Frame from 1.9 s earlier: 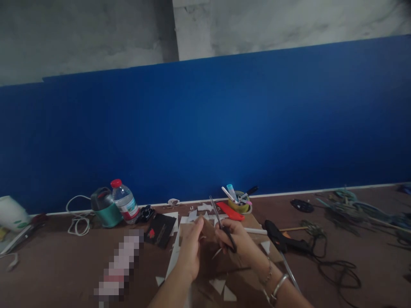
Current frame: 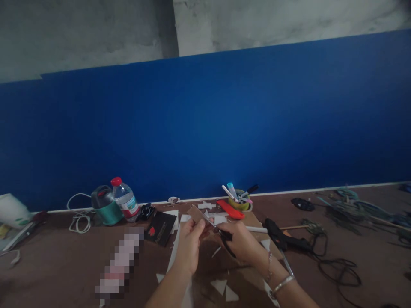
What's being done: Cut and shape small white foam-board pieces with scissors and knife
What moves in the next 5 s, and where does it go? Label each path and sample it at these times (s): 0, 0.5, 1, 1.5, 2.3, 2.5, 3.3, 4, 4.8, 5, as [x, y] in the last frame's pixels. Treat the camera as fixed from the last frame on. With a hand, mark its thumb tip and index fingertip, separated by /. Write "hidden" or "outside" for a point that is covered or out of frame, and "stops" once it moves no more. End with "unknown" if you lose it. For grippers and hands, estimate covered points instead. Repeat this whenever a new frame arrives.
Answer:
small brown cardboard piece: [196, 216] [196, 216] [197, 217] [199, 220] [203, 224] [203, 224] [205, 220] [202, 214] stops
left hand: [206, 220]/[207, 216] [204, 218]/[205, 214] [203, 220]/[204, 217] [206, 222]/[206, 221] [209, 225]/[209, 222] [209, 224]/[210, 222] [212, 226]/[213, 226] [207, 223]/[205, 228] [206, 221]/[205, 223] [206, 221]/[205, 222]
right hand: [218, 237]/[214, 239] [218, 236]/[214, 237] [220, 237]/[215, 241] [218, 239]/[217, 240] [221, 238]/[220, 241] [221, 237]/[222, 243] [213, 227]/[218, 233] [220, 243]/[217, 239] [217, 238]/[214, 240] [218, 237]/[215, 241]

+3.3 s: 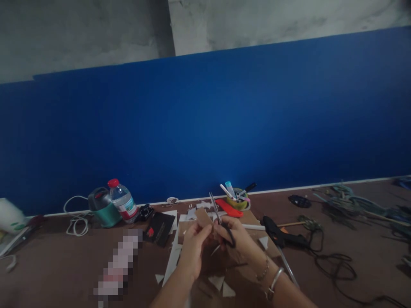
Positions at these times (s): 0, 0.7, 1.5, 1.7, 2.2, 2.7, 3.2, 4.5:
black-handled scissors: [222, 224] [218, 231] [216, 230] [216, 230] [217, 231] stops
small brown cardboard piece: [204, 219] [200, 213] [197, 214] [197, 214] [197, 215] [197, 215] [198, 218] [207, 230]
left hand: [211, 225]/[212, 225] [206, 222]/[204, 227] [205, 220]/[204, 222] [205, 220]/[204, 221] [204, 220]/[203, 223] [203, 221]/[202, 220] [204, 221]/[205, 217] [207, 223]/[204, 226]
right hand: [212, 226]/[217, 232] [219, 242]/[216, 237] [216, 236]/[213, 239] [217, 236]/[214, 239] [219, 239]/[214, 239] [219, 237]/[216, 241] [219, 240]/[216, 240] [221, 242]/[218, 242]

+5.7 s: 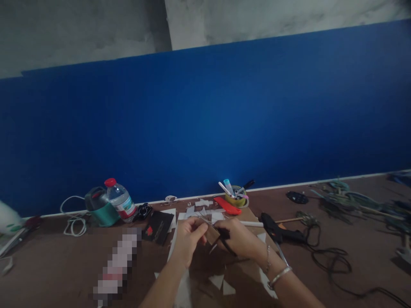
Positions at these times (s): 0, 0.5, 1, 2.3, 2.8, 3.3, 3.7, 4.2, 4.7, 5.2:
small brown cardboard piece: [210, 233] [211, 233] [210, 231] [201, 212] [200, 212] [199, 213] [198, 213] [199, 215] [200, 216] [200, 218]
left hand: [208, 224]/[205, 230] [209, 224]/[205, 230] [207, 222]/[205, 226] [205, 220]/[203, 223] [205, 221]/[204, 222] [207, 223]/[205, 225] [207, 222]/[205, 225] [205, 220]/[205, 224] [204, 217]/[204, 221] [202, 217]/[203, 221]
right hand: [225, 242]/[217, 241] [225, 243]/[219, 244] [220, 241]/[219, 241] [219, 240]/[221, 239] [217, 238]/[217, 238] [218, 241]/[217, 239] [219, 237]/[219, 242] [220, 239]/[221, 241] [217, 236]/[221, 242] [217, 237]/[216, 241]

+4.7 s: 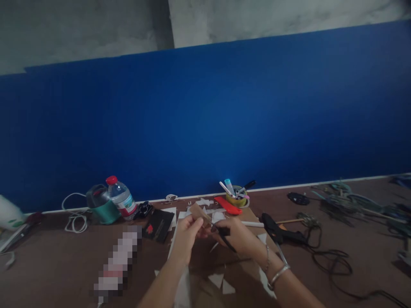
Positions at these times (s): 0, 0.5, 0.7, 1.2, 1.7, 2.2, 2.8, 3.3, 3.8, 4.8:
small brown cardboard piece: [200, 216] [201, 218] [202, 219] [204, 221] [206, 223] [209, 229] [210, 230] [210, 229] [206, 223] [199, 214]
left hand: [204, 217]/[204, 220] [203, 216]/[204, 220] [203, 216]/[204, 220] [206, 218]/[207, 222] [209, 221]/[209, 228] [212, 223]/[211, 231] [212, 226]/[208, 233] [211, 225]/[209, 229] [209, 222]/[208, 225] [204, 218]/[201, 223]
right hand: [218, 236]/[221, 241] [217, 237]/[216, 240] [217, 236]/[219, 241] [217, 237]/[219, 242] [220, 239]/[218, 241] [222, 242]/[215, 240] [222, 242]/[218, 237] [221, 239]/[224, 238] unknown

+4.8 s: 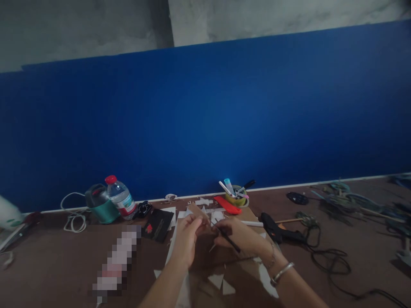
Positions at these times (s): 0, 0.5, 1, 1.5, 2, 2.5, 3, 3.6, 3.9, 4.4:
small brown cardboard piece: [198, 214] [200, 215] [200, 215] [199, 215] [200, 217] [200, 218] [201, 220] [203, 222] [205, 223] [208, 226]
right hand: [217, 242]/[222, 242] [218, 242]/[225, 242] [217, 238]/[219, 241] [218, 237]/[220, 241] [214, 237]/[218, 241] [216, 239]/[217, 242] [217, 238]/[217, 242] [215, 237]/[217, 242] [217, 237]/[218, 242] [213, 240]/[210, 235]

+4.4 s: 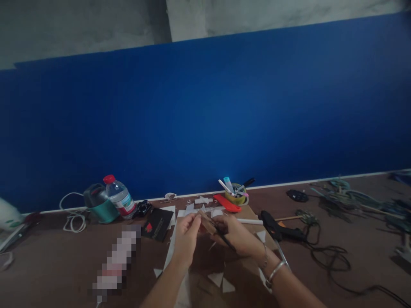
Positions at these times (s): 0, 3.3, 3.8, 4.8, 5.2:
black-handled scissors: [217, 228] [238, 230] [241, 233] stops
left hand: [202, 216]/[205, 224] [200, 223]/[200, 222] [207, 230]/[204, 230] [207, 231]/[211, 230] [207, 231]/[209, 221]
right hand: [213, 238]/[209, 234] [243, 228]/[239, 223] [218, 235]/[218, 239] [233, 230]/[232, 229] [226, 224]/[225, 226]

